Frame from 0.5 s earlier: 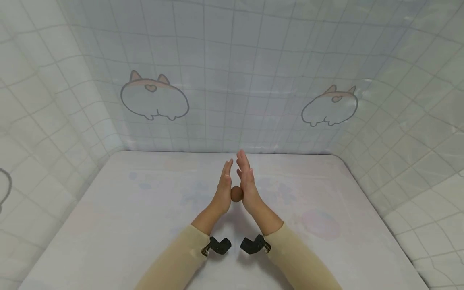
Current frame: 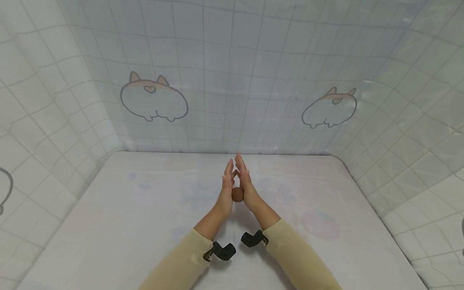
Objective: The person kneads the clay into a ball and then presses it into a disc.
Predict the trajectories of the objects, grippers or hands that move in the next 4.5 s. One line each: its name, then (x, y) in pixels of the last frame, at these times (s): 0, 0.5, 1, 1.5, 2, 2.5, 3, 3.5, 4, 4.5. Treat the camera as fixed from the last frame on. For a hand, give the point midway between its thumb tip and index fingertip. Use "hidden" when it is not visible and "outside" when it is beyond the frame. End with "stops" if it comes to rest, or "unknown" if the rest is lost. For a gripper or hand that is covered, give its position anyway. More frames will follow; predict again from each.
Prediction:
brown clay ball: (238, 194) (233, 196) (235, 199) (232, 198) (237, 197) (231, 198) (237, 199) (234, 198) (232, 202) (239, 195)
right hand: (236, 161) (236, 167) (233, 166) (232, 169) (237, 161) (227, 171) (240, 162) (233, 166) (230, 170) (236, 167)

